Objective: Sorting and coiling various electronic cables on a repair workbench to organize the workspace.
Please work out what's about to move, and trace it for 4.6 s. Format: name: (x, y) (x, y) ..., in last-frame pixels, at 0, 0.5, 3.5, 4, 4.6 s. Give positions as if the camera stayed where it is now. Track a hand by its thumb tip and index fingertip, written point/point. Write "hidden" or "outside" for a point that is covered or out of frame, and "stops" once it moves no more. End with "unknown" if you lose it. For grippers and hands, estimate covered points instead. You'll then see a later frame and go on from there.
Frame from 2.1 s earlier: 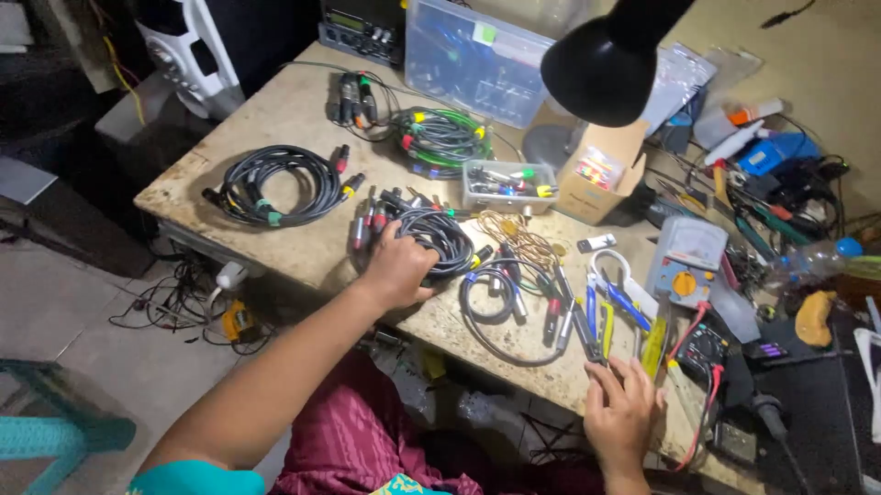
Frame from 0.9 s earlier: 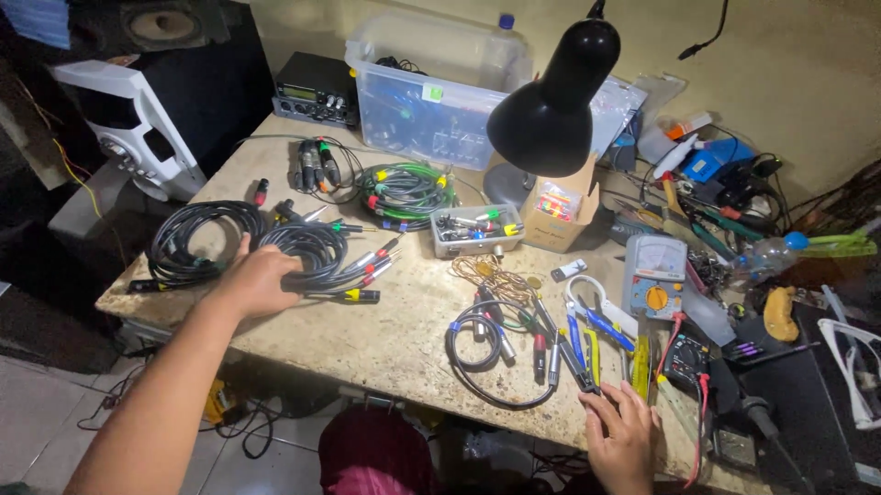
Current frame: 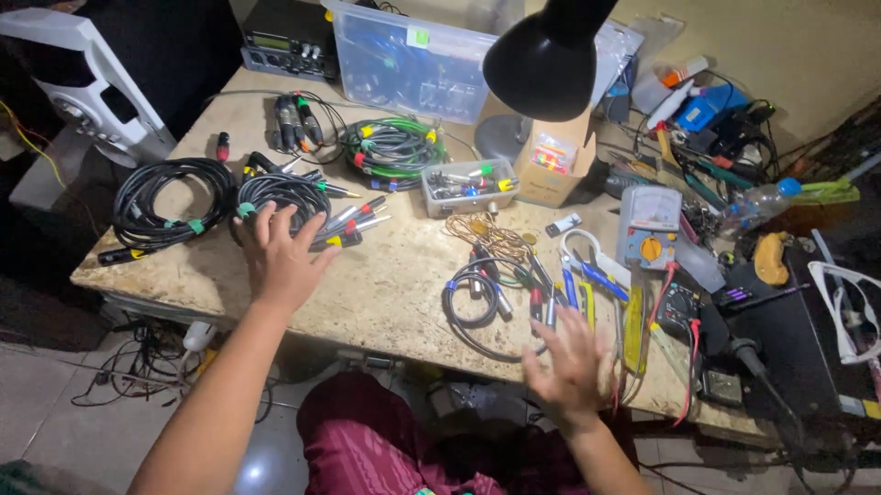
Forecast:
oval blue cable coil: hidden hidden outside (409, 230) (401, 238)
round blue cable coil: hidden hidden outside (451, 257) (454, 278)
black cable coil with blue strap: (472, 301) (497, 259) (496, 233) stops
left hand: (339, 248)/(321, 217) (333, 246)/(320, 216) outside (407, 240)/(405, 249) (387, 228)/(399, 260)
right hand: (524, 347)/(534, 322) (473, 280)/(474, 253) (475, 311)/(466, 301) (453, 277)/(452, 267) (459, 303)/(461, 284)

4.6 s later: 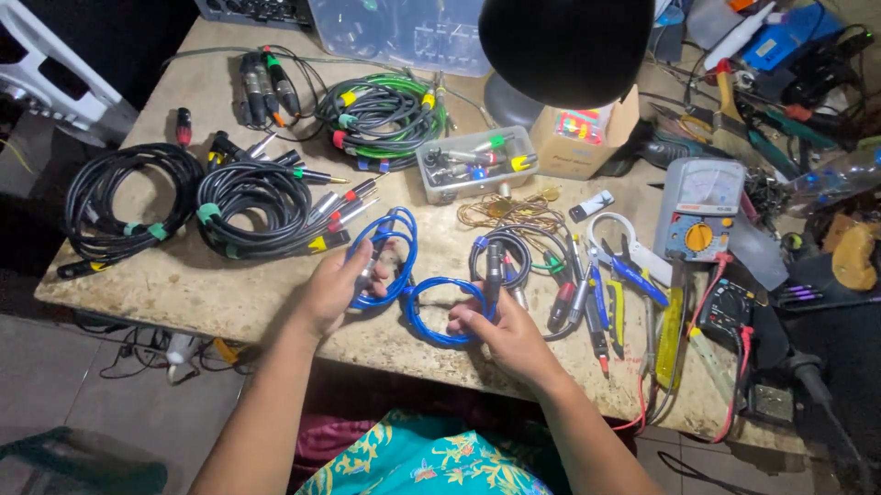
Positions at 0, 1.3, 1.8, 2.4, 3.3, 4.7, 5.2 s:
oval blue cable coil: (381, 257) (367, 269) stops
round blue cable coil: (447, 311) (428, 318) stops
black cable coil with blue strap: (500, 260) (500, 260) (500, 260) (500, 260) (500, 209) (266, 242) (260, 255)
thin black cable with several XLR plugs: (523, 279) (523, 279) (523, 279) (523, 279) (523, 279) (523, 279) (491, 262)
gold cable with green plug: (512, 216) (512, 216) (512, 216) (512, 216) (512, 216) (491, 212) (486, 215)
left hand: (372, 230)/(390, 264) (458, 346)/(451, 336) (442, 350)/(429, 335) (644, 470)/(618, 476) (466, 191)/(474, 181) (304, 238)/(257, 202) (496, 273)/(471, 233)
right hand: (461, 315)/(463, 289) (504, 317)/(511, 312) (508, 305)/(514, 303) (427, 489)/(401, 462) (574, 289)/(592, 269) (517, 215)/(515, 217) (513, 243)/(511, 225)

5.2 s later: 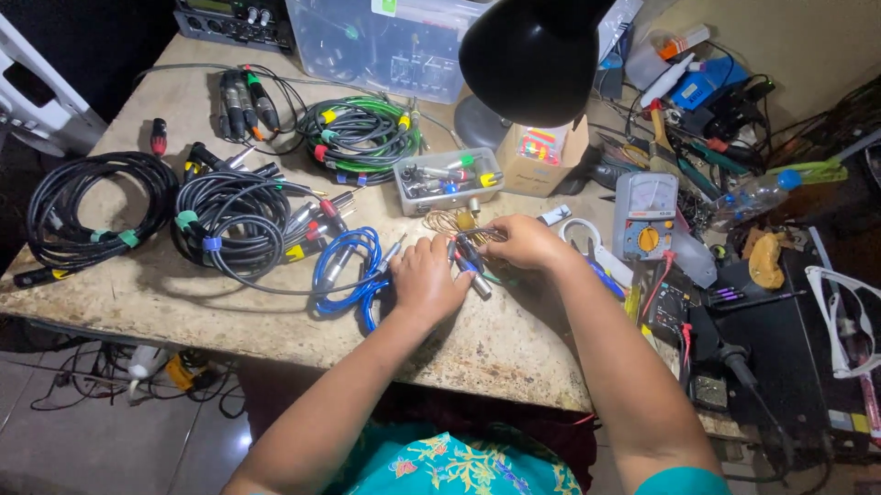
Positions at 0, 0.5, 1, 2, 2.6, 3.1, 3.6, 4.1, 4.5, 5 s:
round blue cable coil: (379, 308) (379, 308) (379, 308) (379, 308) (396, 314) (432, 313) stops
black cable coil with blue strap: (245, 249) (245, 249) (245, 249) (245, 249) (245, 249) (245, 249) (245, 249) (245, 249) (245, 249) (260, 267)
thin black cable with several XLR plugs: (468, 261) (473, 259) (448, 244) (427, 252) (192, 295) (142, 311) (154, 280) stops
gold cable with green plug: (458, 226) (485, 242) (488, 245) (480, 243) stops
left hand: (469, 279)/(445, 242) (468, 249)/(461, 237) (429, 212)/(433, 210) (410, 211)/(434, 214) (179, 243)/(208, 255) (140, 283)/(103, 291) (109, 294)/(99, 286) (145, 281)/(83, 264) (330, 295)/(321, 280) (289, 280)/(287, 279)
right hand: (484, 251)/(481, 235) (521, 294)/(521, 239) (525, 284)/(532, 271) (525, 303)/(531, 289) (395, 370)/(391, 333) (442, 350)/(443, 342) (450, 406)/(463, 343) (464, 412)/(486, 353) (462, 415)/(475, 354) (471, 417)/(480, 351)

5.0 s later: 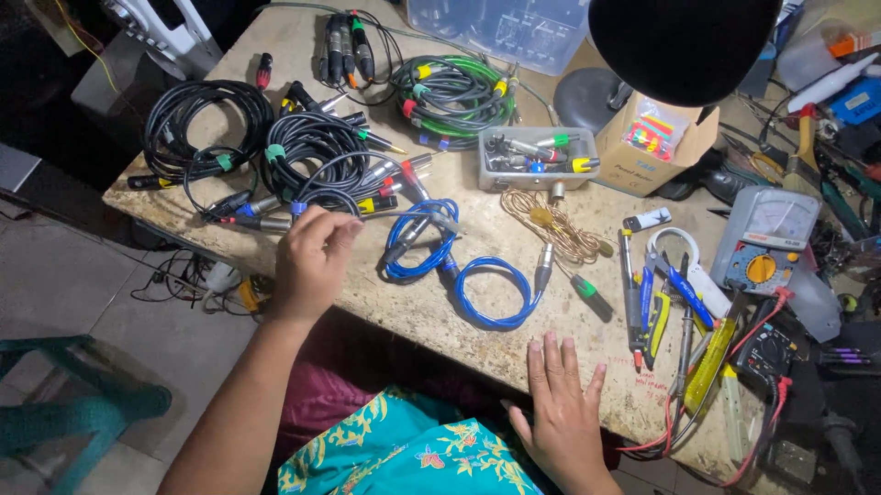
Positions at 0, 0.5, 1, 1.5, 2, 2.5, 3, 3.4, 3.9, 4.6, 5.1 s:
black cable coil with blue strap: (332, 209) (334, 218) (344, 129) (317, 160) (450, 291) (544, 420) (486, 328) (355, 213) (267, 121) (404, 197) (432, 214)
left hand: (357, 227)/(355, 227) (323, 230)/(295, 215) (322, 106)/(308, 78) (328, 160)/(314, 113) (473, 317)/(481, 282) (515, 451)/(527, 443) (470, 325)/(478, 341) (332, 210)/(335, 222) (219, 75)/(271, 105) (344, 134)/(364, 188) (394, 171)/(432, 179)
right hand: (507, 408)/(533, 344) (508, 407)/(535, 348) (506, 402)/(541, 343) (507, 408)/(541, 343) (505, 394)/(564, 320) (621, 413)/(601, 422) (530, 368)/(518, 355) (626, 328)/(656, 309) (636, 311)/(666, 294) (440, 325)/(457, 248) (513, 286)/(493, 279)

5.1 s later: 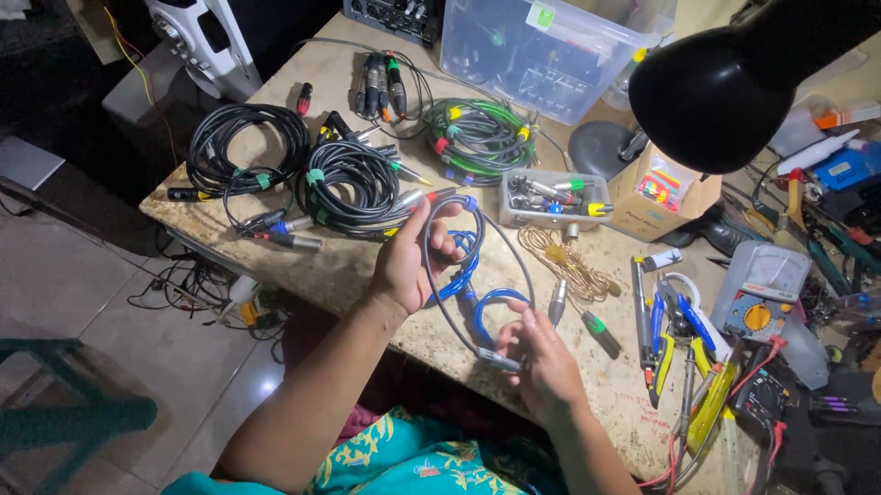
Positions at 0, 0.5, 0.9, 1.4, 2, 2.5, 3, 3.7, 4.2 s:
black cable coil with green strap: (351, 184) (351, 184) (351, 184) (351, 184) (351, 184) (351, 184) (351, 184) (357, 180) (378, 143)
black cable coil with blue strap: (456, 241) (510, 245) (572, 256) (565, 287) (540, 285) (580, 298) (536, 360) (579, 349) (579, 347)
left hand: (424, 198)/(458, 208) (473, 220)/(506, 222) (540, 263)/(561, 288) (544, 305)/(554, 275) (513, 253)/(521, 240) (526, 285)/(537, 276) (509, 352)/(493, 364) (320, 192)/(348, 201) (384, 141)/(386, 135)
right hand: (526, 313)/(506, 306) (536, 302)/(553, 278) (595, 255)/(582, 247) (608, 306)/(596, 303) (546, 338)/(530, 332) (551, 337)/(552, 318) (541, 349)/(546, 317) (574, 329)/(597, 297) (578, 328)/(595, 300)

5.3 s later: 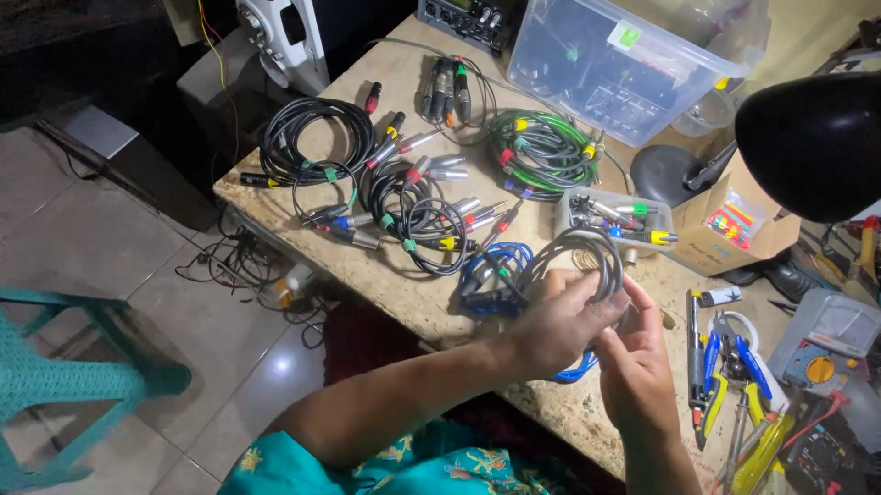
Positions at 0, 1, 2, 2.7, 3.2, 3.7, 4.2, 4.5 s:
black cable coil with green strap: (574, 272) (626, 288) (672, 330) (641, 306) (706, 347) (694, 348) (688, 334) (674, 359)
small black cable coil with red plugs: (402, 195) (402, 195) (454, 125) (633, 288) (712, 336) (707, 334) (689, 319) (680, 346)
small black cable coil with green tie: (429, 234) (429, 234) (429, 234) (429, 234) (418, 206) (481, 119) (641, 303) (663, 339)
left hand: (618, 293)/(626, 282) (618, 307)/(622, 260) (458, 103)/(452, 124) (632, 344)/(622, 292) (400, 238)/(398, 233) (475, 89)/(466, 142) (667, 360)/(632, 339) (667, 358)/(673, 292)
right hand: (593, 327)/(615, 276) (666, 288)/(667, 252) (719, 326)/(730, 286) (657, 314)/(676, 264) (752, 364)/(783, 305) (728, 356)/(755, 299) (697, 346)/(736, 278) (716, 376)/(742, 297)

